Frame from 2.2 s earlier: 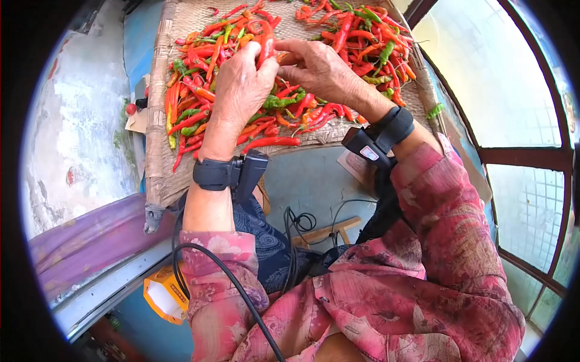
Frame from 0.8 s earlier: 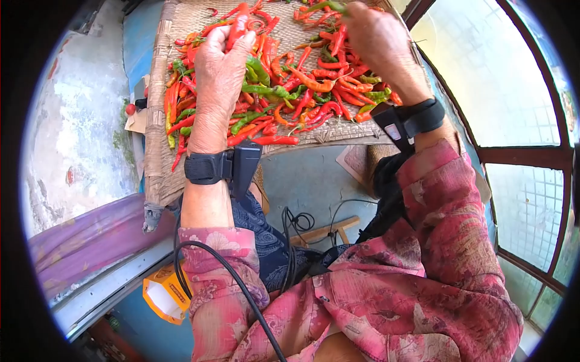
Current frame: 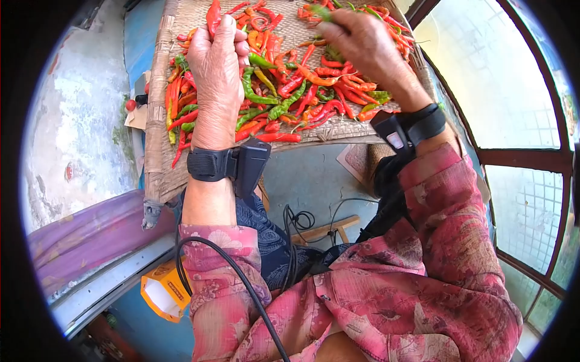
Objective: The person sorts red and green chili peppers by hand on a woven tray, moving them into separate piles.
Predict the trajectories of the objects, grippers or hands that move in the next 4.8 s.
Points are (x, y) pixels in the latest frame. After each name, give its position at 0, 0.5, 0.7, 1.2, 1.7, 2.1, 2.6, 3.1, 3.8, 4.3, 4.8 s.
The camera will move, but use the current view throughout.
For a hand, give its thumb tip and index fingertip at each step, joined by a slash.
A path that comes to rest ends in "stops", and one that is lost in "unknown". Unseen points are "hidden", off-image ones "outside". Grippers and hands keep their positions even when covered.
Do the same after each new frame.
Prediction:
plump red chili: (214, 17) (242, 10) (219, 4) (314, 19) hidden hidden hidden hidden hidden hidden hidden
smooth dark green chili: (261, 62) (283, 62) (297, 55) hidden hidden hidden hidden hidden hidden hidden hidden
wrinkled green chili: hidden hidden hidden hidden hidden hidden (286, 43) (276, 51) (268, 47) (271, 43) (281, 39)
tapered red chili: hidden hidden hidden hidden hidden hidden (308, 54) (331, 7) (378, 50) hidden hidden
wrinkled orange chili: hidden hidden hidden hidden hidden hidden hidden (297, 69) (298, 39) (296, 40) hidden
left hand: (229, 16)/(234, 23) (247, 12)/(264, 13) (221, 14)/(242, 15) (312, 35)/(321, 40) (297, 91)/(295, 62) (294, 102)/(292, 86) (299, 53)/(285, 49) (286, 58)/(276, 54) (280, 35)/(273, 36) (285, 27)/(280, 27) (290, 31)/(286, 29)
right hand: (319, 31)/(329, 28) (276, 80)/(289, 68) (290, 67)/(304, 59) (318, 24)/(323, 33) (381, 4)/(391, 13) (362, 12)/(371, 13) (303, 61)/(300, 46) (346, 20)/(357, 22) outside (307, 48)/(314, 43) (343, 14)/(348, 8)

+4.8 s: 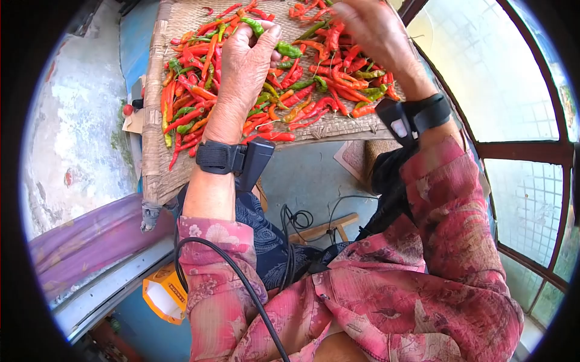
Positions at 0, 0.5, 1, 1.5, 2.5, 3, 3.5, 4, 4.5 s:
olive green chili: hidden hidden hidden (300, 55) (366, 3) (366, 3) (366, 3) (366, 3) hidden
glossy red chili: hidden hidden hidden hidden hidden hidden hidden (271, 36) (332, 6)
long orange-red chili: hidden hidden hidden hidden hidden hidden hidden (255, 11) (243, 9)
curved green chili: hidden hidden hidden hidden hidden hidden hidden (243, 41) (230, 46)
left hand: (279, 30)/(276, 28) (300, 65)/(289, 52) (280, 82)/(282, 79) (282, 48)/(283, 43) (307, 53)/(281, 27) (294, 101)/(292, 63) (280, 93)/(279, 73) (260, 51)/(249, 43) (259, 48)/(247, 43)
right hand: (332, 11)/(338, 5) outside/(350, 4) (364, 6)/(366, 2) (289, 68)/(290, 56) (314, 18)/(317, 16) (323, 35)/(325, 33) (321, 52)/(325, 51) (284, 36)/(286, 23) (321, 10)/(316, 16)

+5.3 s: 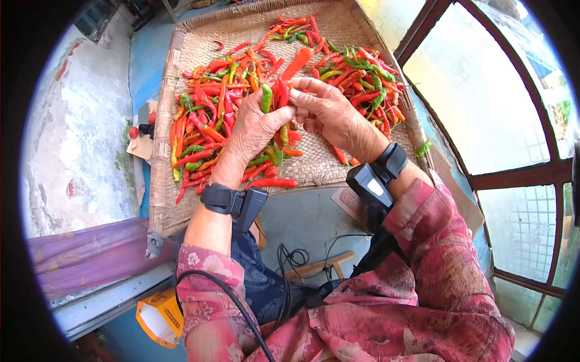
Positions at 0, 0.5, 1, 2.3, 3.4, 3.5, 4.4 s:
long orange-red chili: (297, 64) (295, 56) (251, 55) (247, 49) (211, 45) (220, 43) hidden
curved green chili: (266, 98) (267, 94) (238, 96) (239, 93) (212, 89) (220, 88) hidden
thin yellow-orange chili: hidden hidden (266, 91) (328, 44) hidden hidden hidden
crinkled light green chili: (275, 154) (284, 152) (267, 150) (274, 135) (263, 129) (271, 130) (273, 129)
left hand: (292, 109)/(294, 97) (300, 103)/(297, 86) (269, 94)/(262, 96) (272, 82)/(260, 81) (247, 71)/(237, 73) (256, 70)/(246, 74) (259, 57)/(253, 53)
right hand: (292, 91)/(285, 90) (312, 67)/(306, 65) (338, 60)/(346, 45) (325, 70)/(323, 69) (331, 53)/(335, 38) (286, 92)/(290, 81) (304, 342)/(292, 315)

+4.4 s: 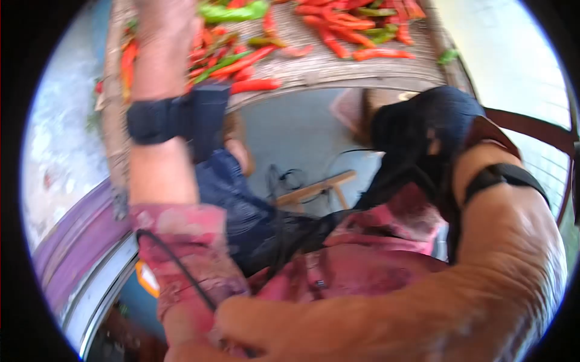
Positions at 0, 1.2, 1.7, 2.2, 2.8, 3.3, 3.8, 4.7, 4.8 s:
crinkled light green chili: (234, 12) (228, 13) outside hidden hidden hidden hidden hidden hidden
long dark green chili: hidden hidden hidden (246, 8) (250, 13) outside hidden hidden hidden
right hand: outside (223, 33)/outside outside outside outside outside outside outside outside

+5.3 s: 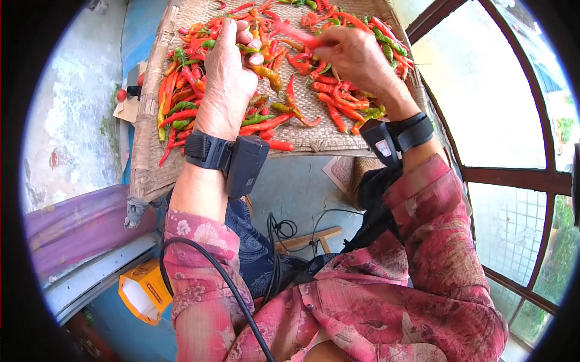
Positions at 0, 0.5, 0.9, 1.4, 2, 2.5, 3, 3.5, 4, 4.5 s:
curved green chili: (209, 44) (233, 40) (223, 39) (296, 52) (273, 48) (288, 62) hidden hidden hidden hidden
yellow-brown chili: (266, 74) (275, 71) (285, 67) hidden hidden hidden hidden hidden hidden hidden
left hand: (232, 18)/(246, 24) (255, 15)/(272, 26) (244, 15)/(261, 24) (324, 63)/(322, 66) (297, 45)/(298, 46) (288, 35)/(304, 37) (274, 31)/(265, 15) (275, 40)/(258, 14) (264, 63)/(269, 57) (290, 66)/(298, 56)
right hand: (318, 52)/(319, 45) (276, 77)/(280, 81) (296, 83)/(301, 86) (305, 54)/(303, 48) (369, 19)/(371, 16) (293, 52)/(288, 60) (376, 8)/(386, 6) (368, 21)/(368, 15) (329, 49)/(331, 50) (306, 76)/(311, 65)

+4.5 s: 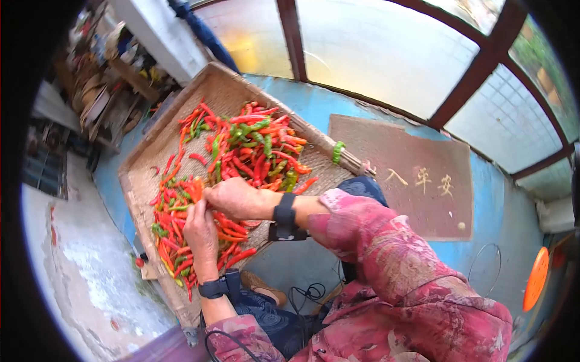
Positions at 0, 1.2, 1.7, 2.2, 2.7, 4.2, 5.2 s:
thick orange-red chili: (196, 189) (159, 201) (188, 196) (191, 191) (178, 201) (219, 193) hidden
left hand: (206, 209)/(205, 200) (166, 206)/(159, 203) (190, 206)/(185, 194) (197, 202)/(201, 195) (184, 207)/(191, 201) (227, 197)/(226, 197) (220, 223)/(213, 217)
right hand: (219, 206)/(216, 198) (220, 216)/(215, 206) (201, 198)/(209, 189) (198, 180)/(210, 191) (196, 177)/(206, 187) (202, 186)/(210, 182) (207, 144)/(206, 133)

